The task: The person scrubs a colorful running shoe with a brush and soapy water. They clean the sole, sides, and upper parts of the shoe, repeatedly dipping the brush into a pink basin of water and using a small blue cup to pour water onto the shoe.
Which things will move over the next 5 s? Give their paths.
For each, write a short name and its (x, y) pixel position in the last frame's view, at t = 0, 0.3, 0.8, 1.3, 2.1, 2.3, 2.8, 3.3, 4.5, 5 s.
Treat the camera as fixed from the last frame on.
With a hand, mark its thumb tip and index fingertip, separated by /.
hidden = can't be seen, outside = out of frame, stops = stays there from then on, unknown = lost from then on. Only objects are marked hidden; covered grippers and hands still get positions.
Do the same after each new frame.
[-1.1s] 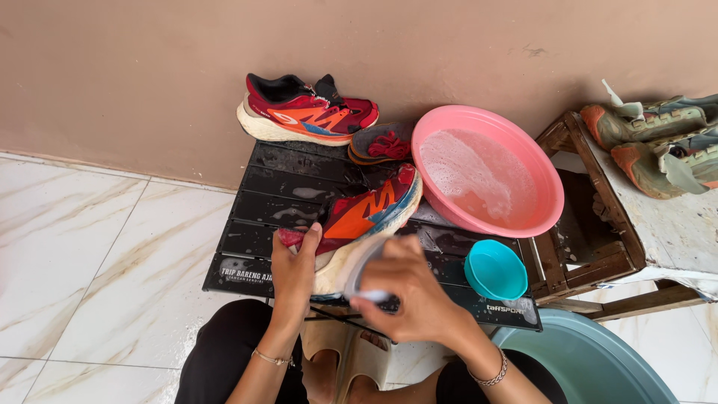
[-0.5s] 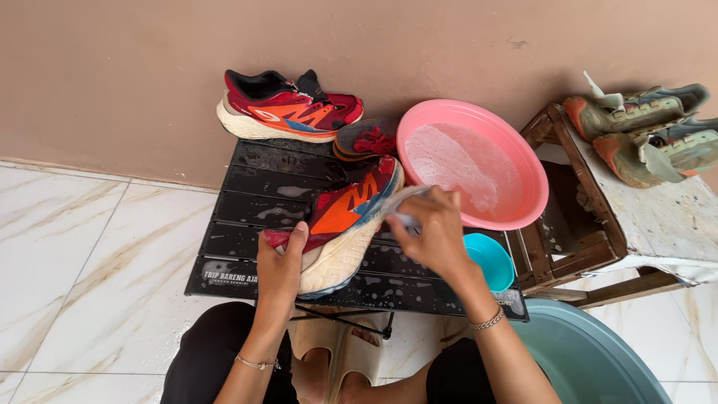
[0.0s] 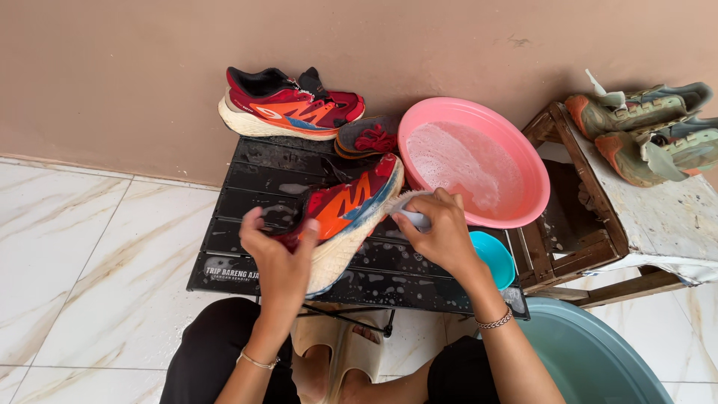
red and orange running shoe: (342, 222) (336, 218) (344, 222) (345, 230) (339, 235) (340, 235) (338, 229) (342, 232) (325, 228) (317, 230)
gray scrub brush: (409, 211) (373, 238) (376, 233) (427, 206) (392, 237) (424, 212) (385, 244) (381, 246) (412, 223) (430, 225)
left hand: (317, 225)/(257, 210) (330, 278)/(314, 208) (320, 283)/(343, 219) (313, 283)/(357, 234) (308, 283)/(342, 218) (311, 281)/(342, 217) (310, 283)/(335, 214) (313, 284)/(346, 222) (369, 245)/(382, 227) (355, 259)/(370, 244)
right hand: (396, 216)/(408, 223) (356, 250)/(366, 252) (365, 236)/(373, 238) (418, 202)/(431, 212) (381, 242)/(380, 232) (410, 209)/(423, 217) (371, 250)/(387, 257) (372, 252)/(384, 255) (405, 243)/(412, 252) (420, 235)/(433, 243)

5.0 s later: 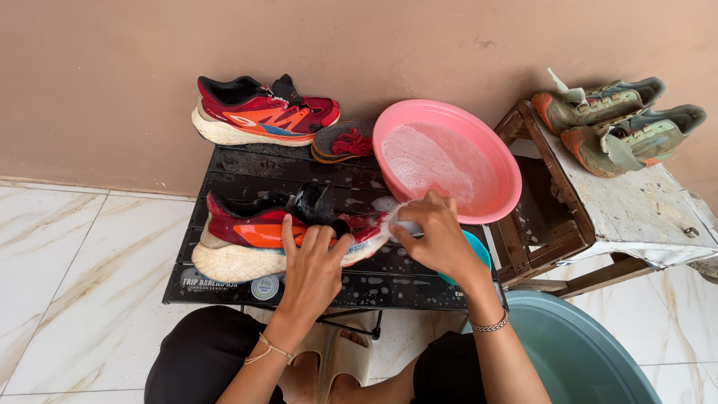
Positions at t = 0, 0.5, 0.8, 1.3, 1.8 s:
red and orange running shoe: (294, 233) (288, 225) (285, 229) (303, 248) (303, 252)
gray scrub brush: (402, 222) (416, 217) (412, 215) (363, 240) (381, 233)
left hand: (333, 260)/(347, 244) (316, 257)/(332, 254) (317, 263)/(333, 263) (322, 296)/(350, 283) (358, 271)/(325, 260)
right hand: (392, 233)/(405, 239) (411, 218)/(414, 222) (407, 214)/(411, 221) (354, 241)/(375, 243) (370, 234)/(384, 235)

